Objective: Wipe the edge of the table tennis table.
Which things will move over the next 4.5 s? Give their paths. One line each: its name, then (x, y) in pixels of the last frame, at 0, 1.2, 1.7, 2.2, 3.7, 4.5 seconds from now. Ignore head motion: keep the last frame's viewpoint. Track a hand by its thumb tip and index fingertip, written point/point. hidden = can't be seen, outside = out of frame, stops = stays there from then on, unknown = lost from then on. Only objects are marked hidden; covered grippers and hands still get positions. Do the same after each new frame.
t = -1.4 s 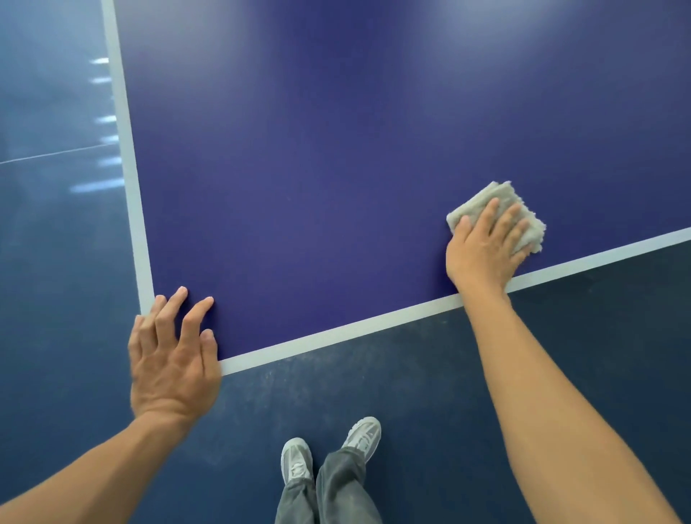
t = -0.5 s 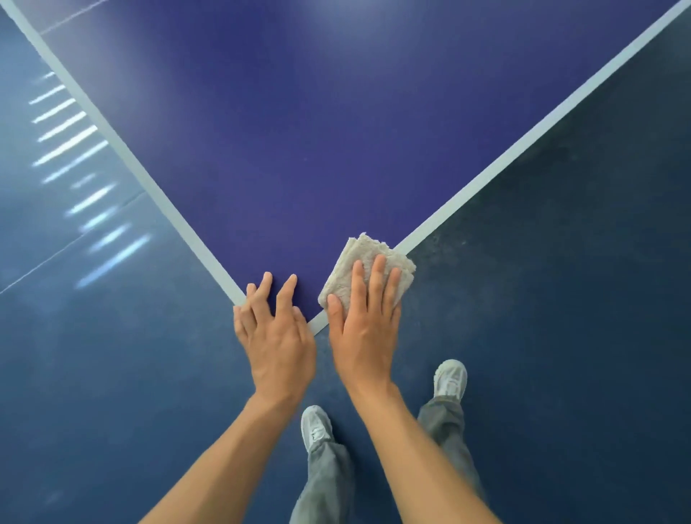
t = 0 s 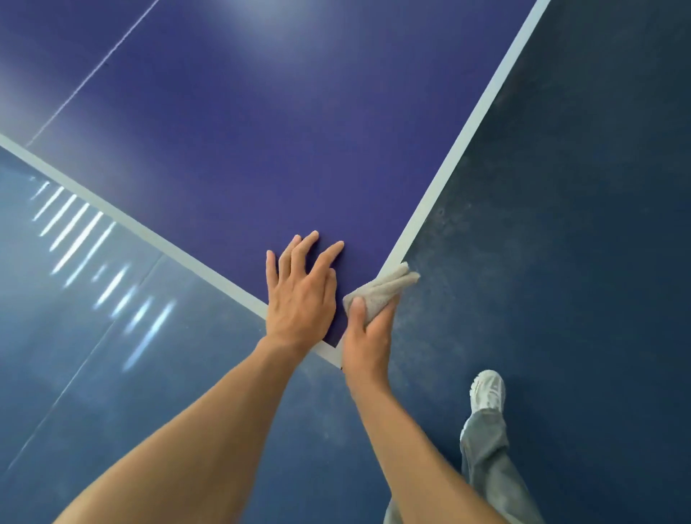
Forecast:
grey cleaning cloth: (380, 291) (429, 208) (414, 235) (465, 148) (533, 29) (539, 4)
left hand: (321, 269)/(331, 243) (322, 267)/(331, 243) (375, 198)/(387, 177) (468, 80)/(488, 67) (465, 81)/(473, 65) outside
right hand: (357, 298)/(395, 273) (411, 209)/(414, 209) (395, 237)/(429, 217) (451, 145)/(477, 139) (519, 21)/(521, 35) outside/(550, 1)

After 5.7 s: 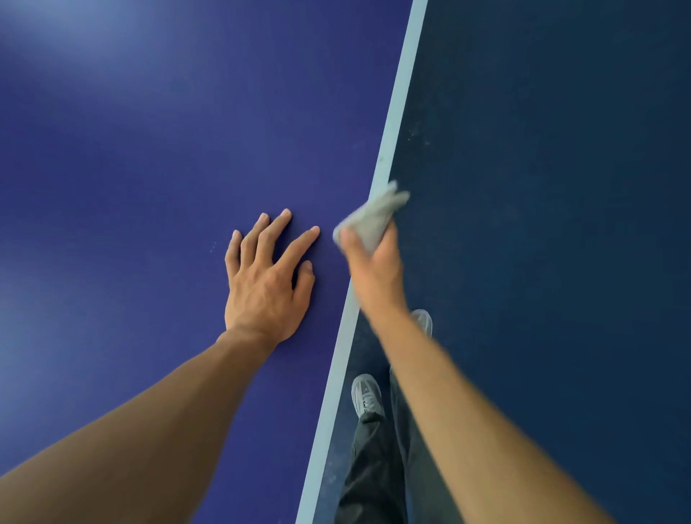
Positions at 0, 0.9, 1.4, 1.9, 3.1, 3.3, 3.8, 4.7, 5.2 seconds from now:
grey cleaning cloth: (370, 217) (390, 146) (395, 121) outside outside outside (424, 41) outside outside
left hand: (301, 260)/(307, 228) (342, 107)/(344, 82) (347, 83)/(349, 55) (349, 83)/(347, 58) (348, 84)/(346, 59) (348, 84)/(348, 59) (348, 82)/(346, 63) outside outside
right hand: (342, 228)/(380, 202) (360, 148)/(385, 133) (368, 126)/(406, 98) outside outside outside (410, 32)/(405, 49) outside outside

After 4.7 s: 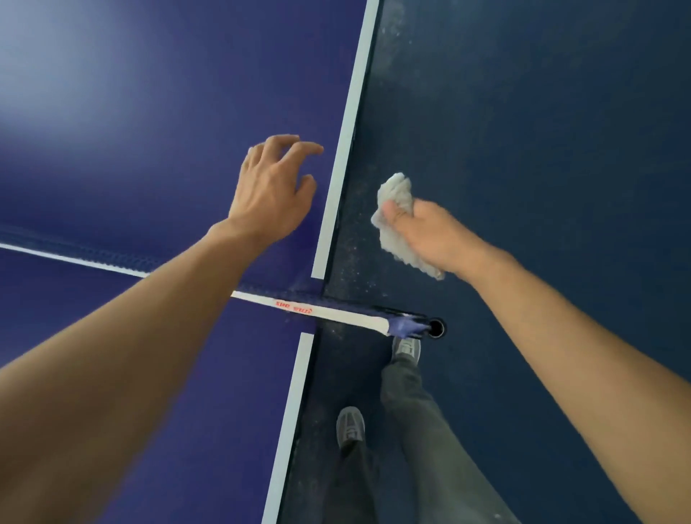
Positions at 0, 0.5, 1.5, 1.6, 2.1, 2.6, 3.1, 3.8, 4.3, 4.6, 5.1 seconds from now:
grey cleaning cloth: (399, 224) (341, 215) (363, 82) (355, 128) (372, 39) (370, 60) (368, 76) (371, 49) outside outside outside
left hand: (302, 175)/(313, 146) (321, 155)/(333, 135) (306, 158)/(315, 129) (307, 156)/(314, 130) (306, 153)/(316, 133) (315, 61)/(321, 50) (327, 30)/(334, 18) (327, 29)/(332, 22) (326, 29)/(330, 23) (332, 8)/outside outside
right hand: (383, 197)/(384, 234) (319, 228)/(341, 213) (344, 82)/(369, 69) (336, 130)/(357, 118) (352, 39)/(378, 29) (351, 61)/(380, 52) (348, 75)/(365, 66) (351, 47)/(366, 36) outside outside outside

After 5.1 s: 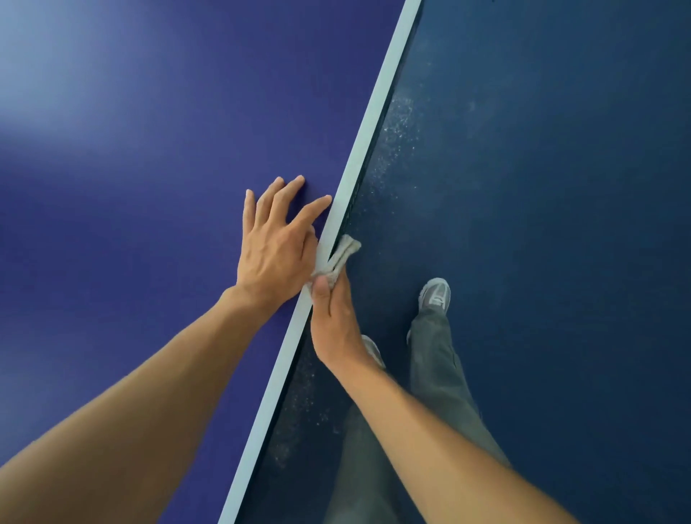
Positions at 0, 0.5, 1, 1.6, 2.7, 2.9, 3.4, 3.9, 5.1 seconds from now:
grey cleaning cloth: (337, 261) (389, 100) (419, 8) outside outside outside outside outside outside
left hand: (299, 227)/(318, 196) (310, 200)/(328, 175) (342, 72)/(360, 48) (371, 0)/outside outside outside outside outside outside
right hand: (318, 273)/(341, 245) (376, 104)/(402, 86) (407, 12)/outside outside outside outside outside outside outside

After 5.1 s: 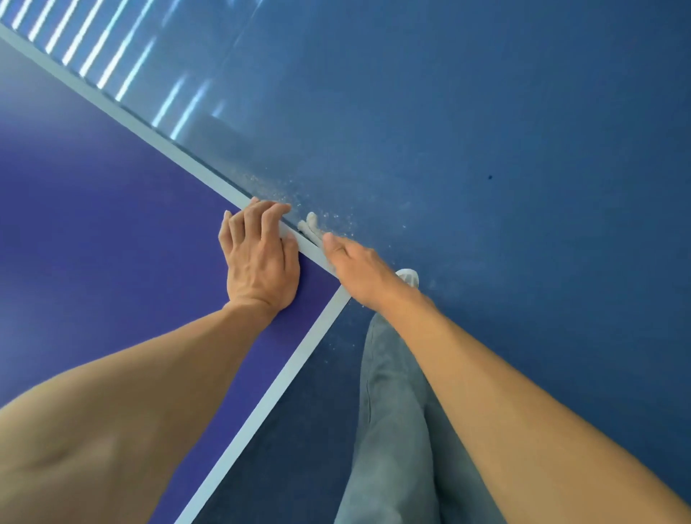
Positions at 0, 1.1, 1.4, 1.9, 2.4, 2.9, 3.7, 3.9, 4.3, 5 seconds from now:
grey cleaning cloth: (314, 229) (240, 181) (237, 184) (203, 150) (99, 85) (6, 27) outside (92, 70) outside outside
left hand: (278, 235)/(281, 209) (250, 223)/(233, 192) (230, 211)/(220, 189) (97, 102)/(86, 83) (84, 113)/(69, 91) (84, 110)/(68, 90) (83, 108)/(68, 91) (81, 105)/(69, 89) (77, 104)/(68, 90) outside
right hand: (328, 234)/(311, 240) (239, 171)/(239, 174) (236, 179)/(226, 165) (210, 156)/(199, 130) (80, 61)/(93, 79) outside/(7, 11) outside (62, 66)/(95, 92) outside outside

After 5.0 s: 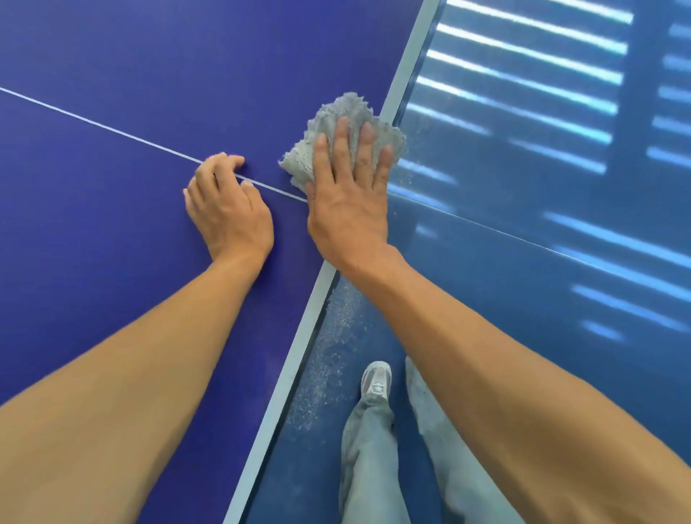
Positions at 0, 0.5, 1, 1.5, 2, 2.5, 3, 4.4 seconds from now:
grey cleaning cloth: (343, 140) (326, 48) (359, 168) (361, 203) (429, 13) outside (441, 14) outside
left hand: (240, 188)/(237, 163) (235, 187)/(236, 168) (235, 187)/(236, 168) (239, 185)/(237, 166) (232, 190)/(230, 165) outside outside outside
right hand: (318, 181)/(333, 134) (298, 92)/(310, 45) (334, 194)/(366, 150) (346, 220)/(380, 194) (408, 13)/(446, 20) outside (418, 22)/(408, 12) outside

